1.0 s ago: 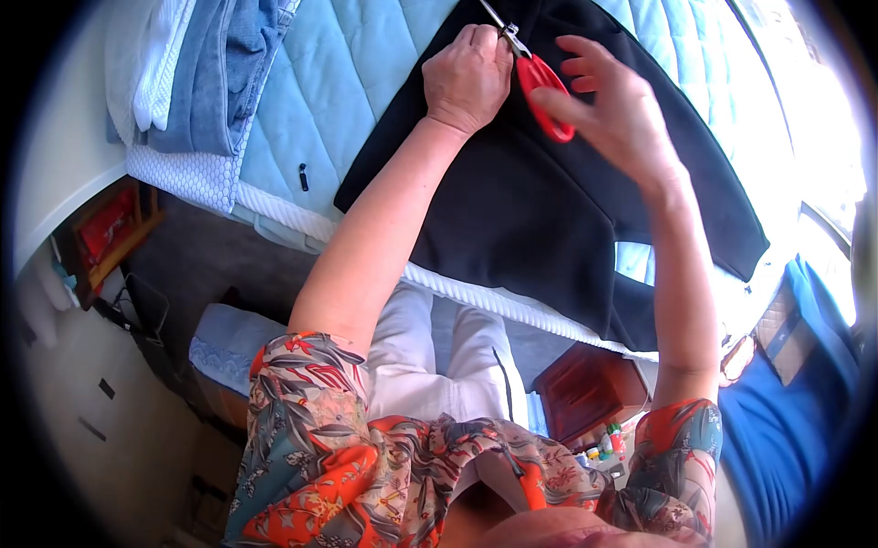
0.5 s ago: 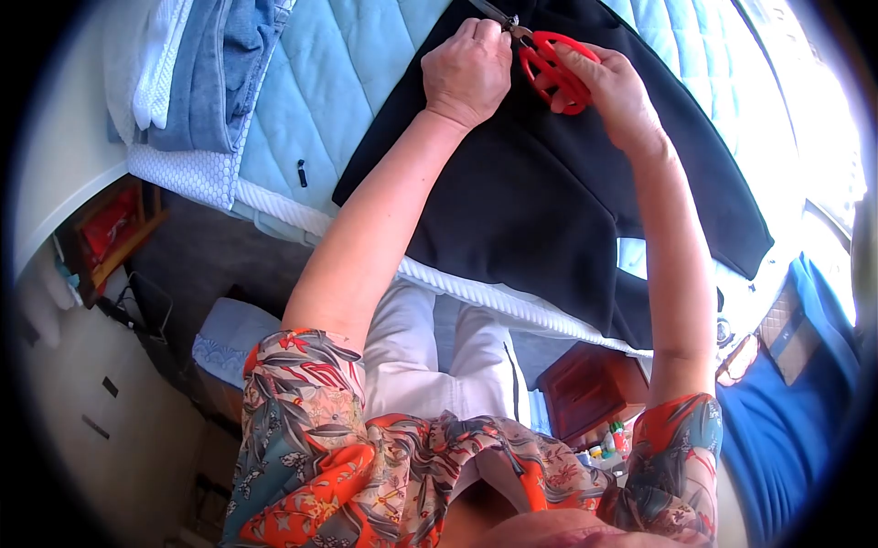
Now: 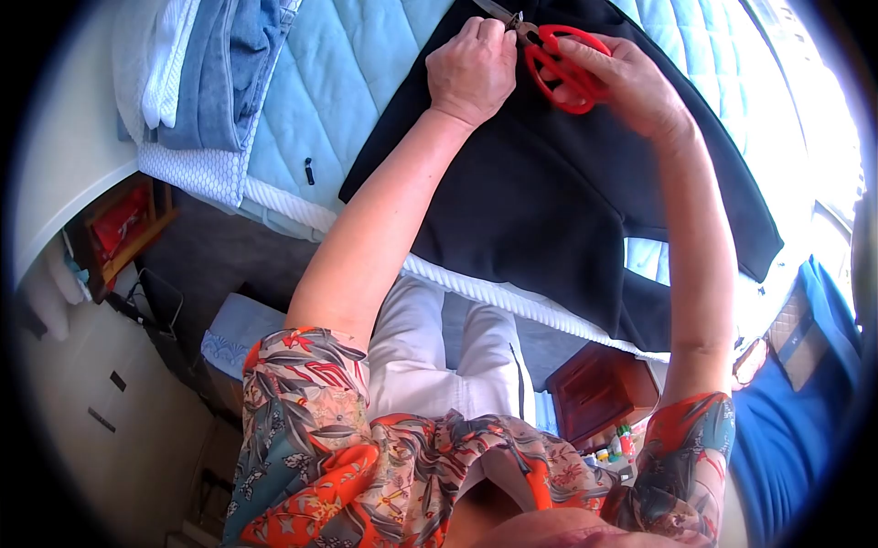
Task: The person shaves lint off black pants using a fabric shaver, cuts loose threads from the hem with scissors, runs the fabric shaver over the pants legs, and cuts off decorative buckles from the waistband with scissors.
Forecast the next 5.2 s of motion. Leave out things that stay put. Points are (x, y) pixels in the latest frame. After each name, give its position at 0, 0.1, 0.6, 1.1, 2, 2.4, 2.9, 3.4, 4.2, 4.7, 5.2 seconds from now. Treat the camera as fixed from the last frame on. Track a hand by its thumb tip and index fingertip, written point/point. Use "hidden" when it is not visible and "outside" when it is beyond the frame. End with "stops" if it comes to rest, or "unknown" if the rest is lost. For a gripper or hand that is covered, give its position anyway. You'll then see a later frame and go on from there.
red-handled scissors: (543, 48) (543, 48) (575, 119) (556, 161) (594, 106) (597, 106) (597, 106) (596, 105) (594, 103) (573, 137) (358, 133)
black pants: (556, 170) (556, 171) (540, 172) (556, 174) (550, 181) (555, 175) (558, 177) (559, 177) (570, 167) (576, 160) (568, 163)
left hand: (512, 34)/(498, 38) (512, 34)/(497, 38) (498, 33)/(490, 24) (484, 47)/(504, 29) (493, 56)/(513, 17) (506, 49)/(517, 34) (501, 30)/(510, 30) (495, 13)/(492, 43) (510, 21)/(509, 12) outside outside
right hand: (565, 43)/(548, 47) (562, 43)/(546, 47) (585, 126)/(572, 112) (596, 172)/(559, 152) (648, 117)/(591, 100) stops

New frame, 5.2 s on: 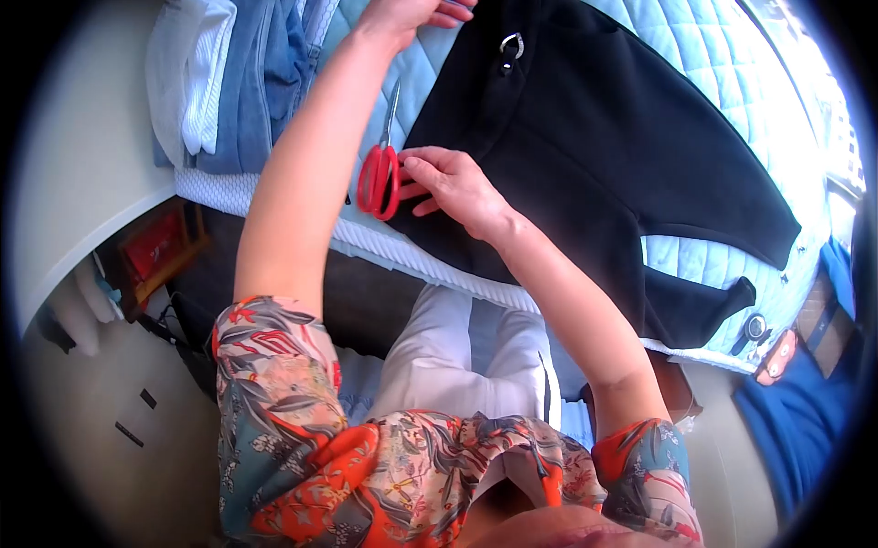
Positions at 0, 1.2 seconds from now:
black pants: (576, 167) (573, 201)
left hand: outside (411, 212)/(399, 203)
right hand: (415, 159)/(404, 164) (660, 109)/(665, 91)

